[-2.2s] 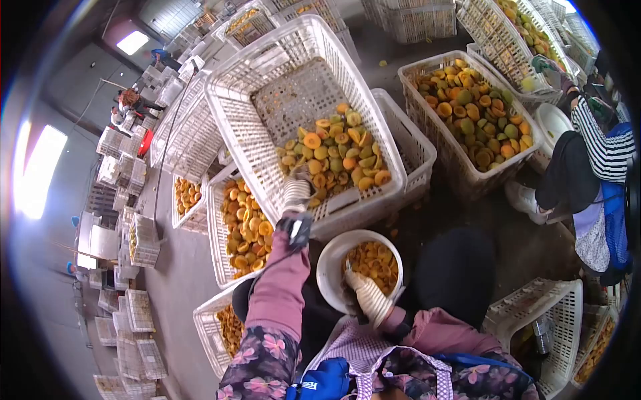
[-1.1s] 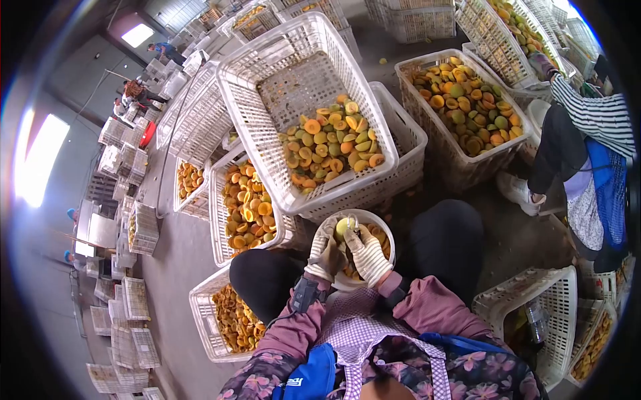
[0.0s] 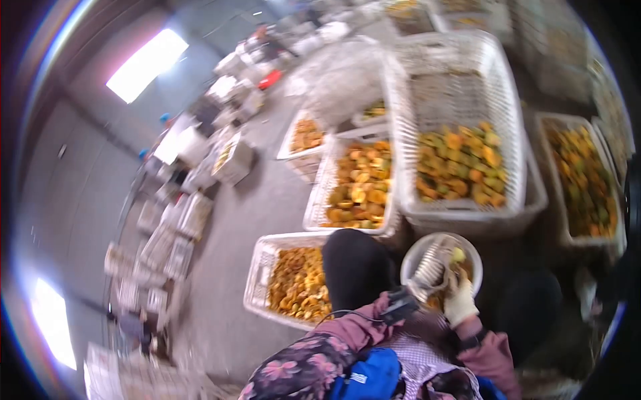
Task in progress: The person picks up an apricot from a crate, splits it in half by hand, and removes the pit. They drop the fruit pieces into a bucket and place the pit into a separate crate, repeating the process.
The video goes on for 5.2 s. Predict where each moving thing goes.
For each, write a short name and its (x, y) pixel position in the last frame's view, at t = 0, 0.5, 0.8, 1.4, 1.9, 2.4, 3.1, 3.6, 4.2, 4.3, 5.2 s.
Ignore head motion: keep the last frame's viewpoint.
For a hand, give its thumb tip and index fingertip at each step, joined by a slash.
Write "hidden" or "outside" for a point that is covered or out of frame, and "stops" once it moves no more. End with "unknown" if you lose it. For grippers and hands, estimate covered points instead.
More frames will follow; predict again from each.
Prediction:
small paring knife: hidden hidden hidden hidden (448, 253) (445, 255) (446, 266) (446, 261) (445, 255) (447, 254) (456, 257)
green apricot half: (457, 255) (454, 258) (452, 260) (448, 265) hidden hidden hidden hidden hidden hidden hidden
orange apricot half: hidden hidden hidden hidden hidden (459, 233) (455, 260) (450, 263) hidden hidden hidden
left hand: (433, 257)/(444, 246) (436, 254)/(445, 236) (462, 250)/(459, 240) (446, 240)/(454, 248) (442, 195)/(436, 187) (458, 223)/(462, 221) (453, 244)/(461, 251) (449, 253)/(452, 252) (438, 185)/(431, 178) (440, 193)/(430, 181) (441, 247)/(445, 237)
right hand: (450, 273)/(450, 263) (450, 267)/(446, 254) (465, 265)/(458, 249) (438, 277)/(432, 296) (444, 260)/(440, 266) (447, 261)/(439, 263) (446, 269)/(440, 267) (446, 271)/(434, 285) (446, 260)/(437, 275) (446, 256)/(438, 272) (447, 266)/(453, 260)

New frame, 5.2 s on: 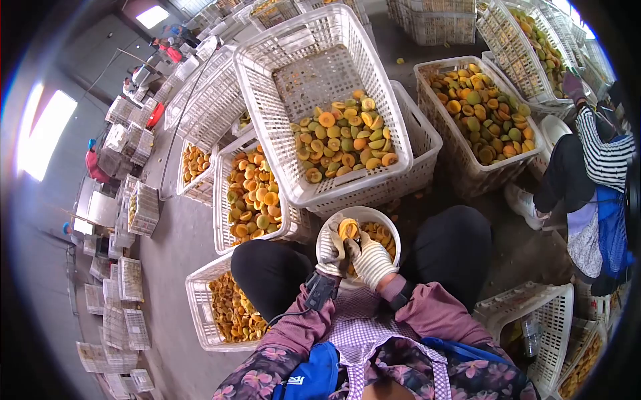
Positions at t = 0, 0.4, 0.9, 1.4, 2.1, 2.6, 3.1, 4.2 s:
orange apricot half: hidden hidden hidden (350, 181) (351, 234) hidden hidden hidden
yellow apricot half: hidden hidden hidden hidden hidden hidden (344, 189) (351, 233)
left hand: (337, 225)/(341, 214) (336, 218)/(346, 230) (353, 164)/(348, 161) (337, 175)/(349, 173) (350, 210)/(362, 226) (337, 168)/(334, 161) (348, 185)/(351, 181) (355, 225)/(356, 229)
right hand: (350, 241)/(356, 233) (337, 253)/(337, 272) (350, 230)/(345, 246) (356, 228)/(351, 231) (344, 253)/(340, 263) (350, 231)/(345, 244) (349, 229)/(346, 233) (349, 241)/(341, 255)

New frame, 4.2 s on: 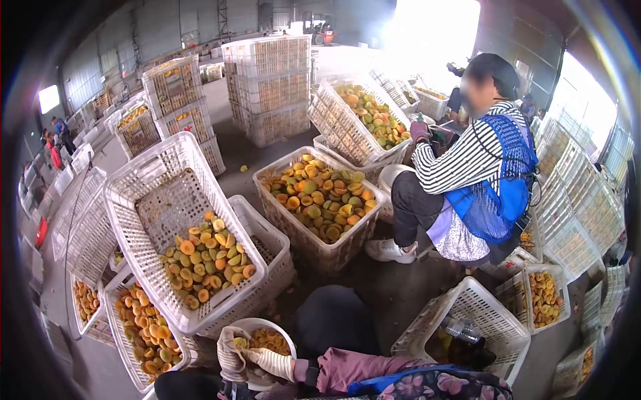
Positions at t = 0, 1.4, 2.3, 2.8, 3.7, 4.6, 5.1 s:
small paring knife: hidden hidden (244, 337) (241, 352) (239, 351) hidden hidden
green apricot half: hidden (219, 296) (235, 341) (237, 347) hidden hidden hidden
left hand: (238, 336)/(242, 339) (215, 294)/(216, 286) (213, 332)/(230, 334) (220, 330)/(236, 340) (186, 293)/(190, 282) (218, 295)/(214, 293) (219, 310)/(213, 297)
right hand: (241, 351)/(242, 363) (244, 336)/(241, 339) (245, 350)/(246, 339) (244, 359)/(243, 360) (241, 351)/(242, 365) (237, 354)/(243, 364) (242, 339)/(239, 336)

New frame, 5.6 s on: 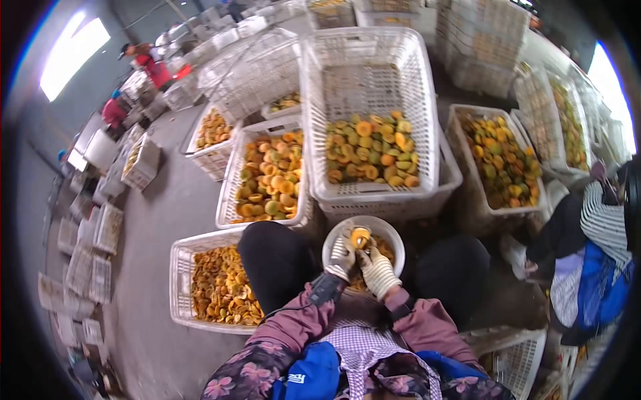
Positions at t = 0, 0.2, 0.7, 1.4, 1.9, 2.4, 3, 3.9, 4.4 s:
orange apricot half: hidden hidden hidden hidden (378, 211) (367, 239) (370, 242) hidden hidden
left hand: (349, 231)/(362, 228) (352, 234)/(366, 232) (367, 232)/(374, 245) (373, 180)/(370, 179) (380, 210)/(385, 199) (359, 225)/(370, 226) (362, 232)/(367, 223) (373, 183)/(372, 167) (364, 170)/(358, 160)
right hand: (361, 255)/(364, 242) (363, 252)/(369, 245) (354, 263)/(349, 276) (369, 238)/(362, 252) (384, 231)/(371, 229) (365, 247)/(363, 240) (358, 258)/(354, 251) (372, 239)/(361, 243) (365, 235)/(357, 239)

